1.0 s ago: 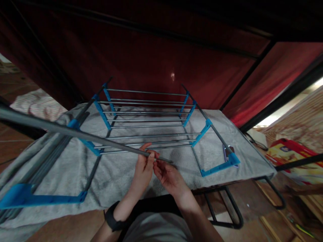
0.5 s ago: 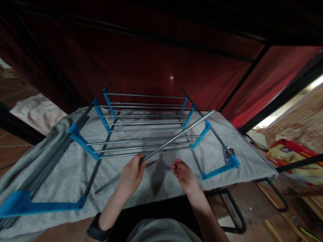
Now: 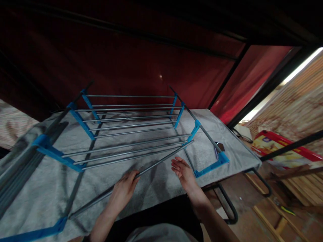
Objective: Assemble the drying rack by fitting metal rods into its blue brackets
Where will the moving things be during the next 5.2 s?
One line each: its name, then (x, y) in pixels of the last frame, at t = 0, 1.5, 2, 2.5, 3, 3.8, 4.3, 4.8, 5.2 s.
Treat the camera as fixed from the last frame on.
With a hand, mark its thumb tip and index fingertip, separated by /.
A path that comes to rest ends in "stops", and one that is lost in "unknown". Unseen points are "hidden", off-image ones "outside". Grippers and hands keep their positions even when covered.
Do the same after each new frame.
gray metal rod: (141, 173) (144, 179) (143, 178) (143, 178) (147, 173) (148, 172) (151, 172) (146, 172) (144, 173)
left hand: (139, 178)/(140, 175) (143, 183)/(146, 179) (143, 182)/(145, 179) (146, 181)/(149, 178) (128, 183)/(131, 178) (99, 186)/(93, 181) (92, 184)/(91, 183) (117, 177)/(115, 180) (139, 175)/(136, 175)
right hand: (177, 162)/(177, 160) (191, 158)/(191, 160) (191, 159)/(190, 160) (181, 164)/(182, 166) (184, 164)/(186, 165) unknown

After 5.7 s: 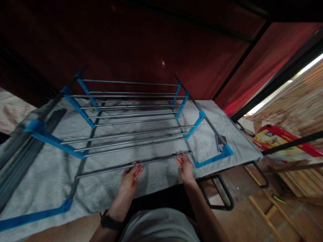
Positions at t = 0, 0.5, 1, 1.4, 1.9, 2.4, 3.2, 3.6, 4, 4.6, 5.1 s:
gray metal rod: (141, 163) (141, 163) (142, 162) (144, 163) (148, 163) (148, 163) (147, 163) (149, 162) (149, 162) (144, 163) (137, 164)
left hand: (139, 166)/(136, 164) (139, 166)/(136, 165) (139, 165)/(136, 165) (143, 166)/(141, 165) (147, 165)/(143, 165) (148, 165)/(145, 166) (148, 164)/(145, 165) (125, 166)/(122, 171) (101, 171)/(101, 170) (83, 177)/(83, 177) (89, 173)/(89, 172)
right hand: (182, 154)/(182, 155) (191, 152)/(188, 152) (186, 152)/(186, 154) (172, 157)/(173, 157) (161, 161)/(164, 159) (159, 162)/(162, 160) (159, 162)/(161, 161) (162, 161)/(164, 161) (165, 161)/(166, 161) (175, 157)/(174, 156) (185, 154)/(185, 154)

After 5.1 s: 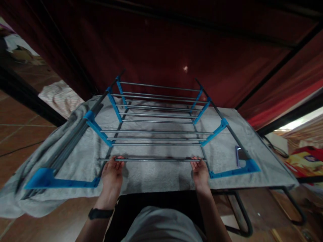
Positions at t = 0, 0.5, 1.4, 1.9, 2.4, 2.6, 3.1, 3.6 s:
gray metal rod: (154, 159) (151, 160) (145, 155) (134, 142) (174, 140) (176, 138) (156, 153) (158, 157)
left hand: (116, 159)/(116, 158) (149, 159)/(147, 162) (167, 157)/(165, 155) (169, 153)/(168, 146) (157, 156)/(155, 152) (158, 155)/(155, 150) (149, 160)/(150, 156) (150, 162)/(152, 158)
right hand: (200, 160)/(200, 159) (196, 158)/(197, 160) (190, 159)/(192, 160) (182, 159)/(178, 164) (192, 154)/(191, 153) (195, 152)/(194, 151) (202, 147)/(202, 146) (207, 147)/(207, 147)

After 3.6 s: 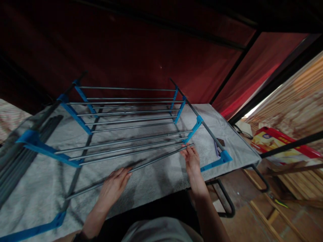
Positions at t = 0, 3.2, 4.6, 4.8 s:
left hand: (131, 176)/(133, 171) (107, 173)/(106, 175) (145, 172)/(147, 173) (146, 172)/(148, 166)
right hand: (187, 146)/(188, 146) (184, 159)/(184, 159) (160, 161)/(162, 162) (159, 163)/(161, 162)

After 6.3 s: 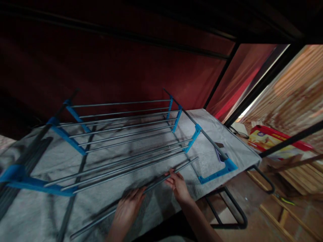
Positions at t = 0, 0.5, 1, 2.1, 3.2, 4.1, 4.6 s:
gray metal rod: (149, 187) (159, 177) (152, 178) (137, 182) (142, 183) (147, 183) (148, 182)
left hand: (142, 195)/(147, 189) (109, 203)/(114, 197) (96, 202)/(96, 197) (133, 185)/(131, 185) (139, 184)/(136, 185) (95, 201)/(91, 209) (93, 204)/(87, 207)
right hand: (172, 171)/(171, 171) (181, 166)/(182, 167) (175, 172)/(176, 170) (173, 166)/(175, 167) (172, 172)/(173, 171) unknown

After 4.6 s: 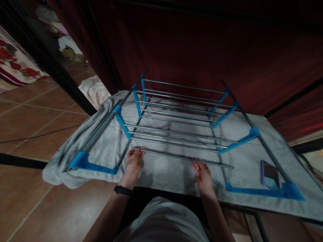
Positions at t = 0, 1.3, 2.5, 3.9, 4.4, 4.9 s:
gray metal rod: (178, 157) (173, 157) (165, 146) (156, 138) (154, 134) (153, 135)
left hand: (140, 149)/(137, 149) (130, 145)/(128, 144) (110, 112)/(118, 113) (137, 120)/(146, 123) (146, 123)/(151, 125) (147, 124)/(152, 126)
right hand: (198, 163)/(201, 164) (224, 169)/(228, 168) unknown

